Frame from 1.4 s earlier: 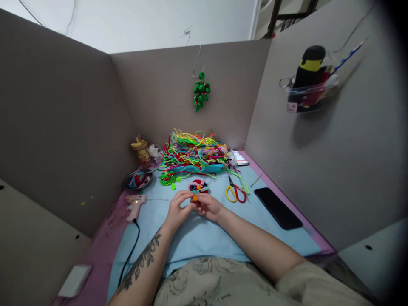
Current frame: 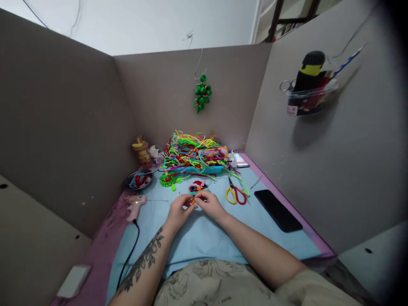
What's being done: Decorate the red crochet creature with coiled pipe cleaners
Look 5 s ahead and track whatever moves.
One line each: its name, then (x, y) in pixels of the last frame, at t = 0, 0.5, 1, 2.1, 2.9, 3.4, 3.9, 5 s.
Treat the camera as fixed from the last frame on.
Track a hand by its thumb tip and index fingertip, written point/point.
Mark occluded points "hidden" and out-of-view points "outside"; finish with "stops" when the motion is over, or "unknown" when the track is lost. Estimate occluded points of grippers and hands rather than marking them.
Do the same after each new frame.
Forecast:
orange coiled pipe cleaner: (193, 201) (193, 199) (194, 201) (199, 189) (198, 188) (199, 188) (198, 188) (194, 189)
left hand: (194, 205)/(193, 199) (193, 201)/(193, 198) (193, 205)/(195, 200) (197, 203)/(199, 187) (194, 201)/(195, 186) (197, 202)/(198, 187) (189, 194)/(189, 184) (192, 194)/(183, 181)
right hand: (195, 199)/(194, 201) (194, 198)/(195, 200) (195, 202)/(197, 204) (203, 188)/(203, 189) (208, 186)/(204, 185) (206, 190)/(199, 187) (201, 192)/(198, 182) (201, 191)/(203, 177)

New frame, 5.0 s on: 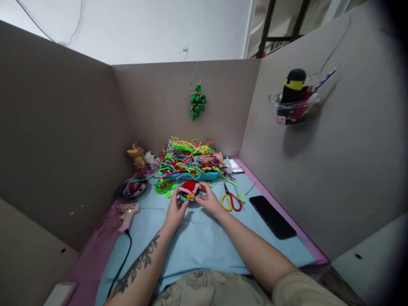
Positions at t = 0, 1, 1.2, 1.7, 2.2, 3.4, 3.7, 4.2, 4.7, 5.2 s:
orange coiled pipe cleaner: (189, 196) (190, 200) (189, 200) (190, 201) (189, 198) (189, 203) stops
red crochet creature: (189, 190) (188, 192) (188, 193) (189, 193) (190, 195) (190, 203) stops
left hand: (187, 202)/(178, 188) (187, 199)/(177, 191) (188, 200)/(178, 192) (190, 202)/(181, 192) (190, 204)/(181, 189) (180, 200)/(175, 190) (179, 200)/(176, 192) (183, 206)/(191, 202) (184, 208)/(187, 208) (185, 205)/(187, 202)
right hand: (196, 199)/(199, 184) (192, 200)/(196, 186) (192, 200)/(196, 186) (193, 200)/(197, 187) (196, 198)/(199, 187) (197, 201)/(197, 193) (198, 202)/(197, 194) (198, 204)/(191, 205) stops

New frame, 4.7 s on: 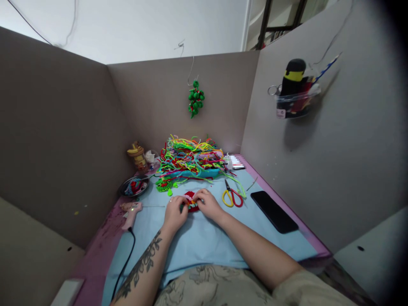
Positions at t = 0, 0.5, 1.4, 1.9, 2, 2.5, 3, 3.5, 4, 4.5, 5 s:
pink hot glue gun: (131, 212) (131, 212) (131, 212) (131, 212) (131, 212) (131, 212) (131, 212) (161, 198) (213, 185) (209, 193) (209, 195)
left hand: (185, 205)/(188, 205) (186, 202)/(188, 200) (188, 202)/(190, 202) (189, 204)/(191, 200) (189, 204)/(191, 201) (165, 195)/(166, 193) (136, 224)/(129, 222) (163, 217)/(155, 221) (184, 203)/(184, 201) (191, 203)/(189, 202) (189, 200)/(189, 202)
right hand: (199, 201)/(192, 202) (198, 201)/(192, 202) (198, 202)/(192, 201) (201, 198)/(194, 197) (199, 199)/(194, 198) (203, 191)/(200, 192) (201, 192)/(199, 193) (181, 235)/(169, 217) (207, 196)/(208, 198) (203, 200)/(203, 202) (203, 203)/(201, 205)

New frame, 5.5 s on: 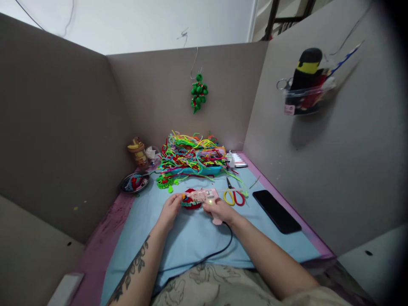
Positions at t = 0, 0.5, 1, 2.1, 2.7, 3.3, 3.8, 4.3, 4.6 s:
orange coiled pipe cleaner: (184, 196) (185, 198) (184, 197) (193, 199) stops
pink hot glue gun: (208, 199) (209, 199) (209, 199) (218, 189) (218, 189) (217, 189) (213, 192) stops
left hand: (184, 194)/(187, 198) (187, 195)/(189, 197) (186, 195)/(189, 196) (190, 200)/(189, 198) (191, 200)/(191, 201) (190, 204)/(193, 200) (191, 204)/(195, 201) (191, 205)/(195, 200) (190, 203)/(194, 198)
right hand: (203, 207)/(202, 208) (203, 208)/(203, 208) (203, 209)/(207, 210) (212, 190)/(209, 193) (211, 190)/(208, 194) (211, 191)/(208, 194) (205, 193)/(205, 193) stops

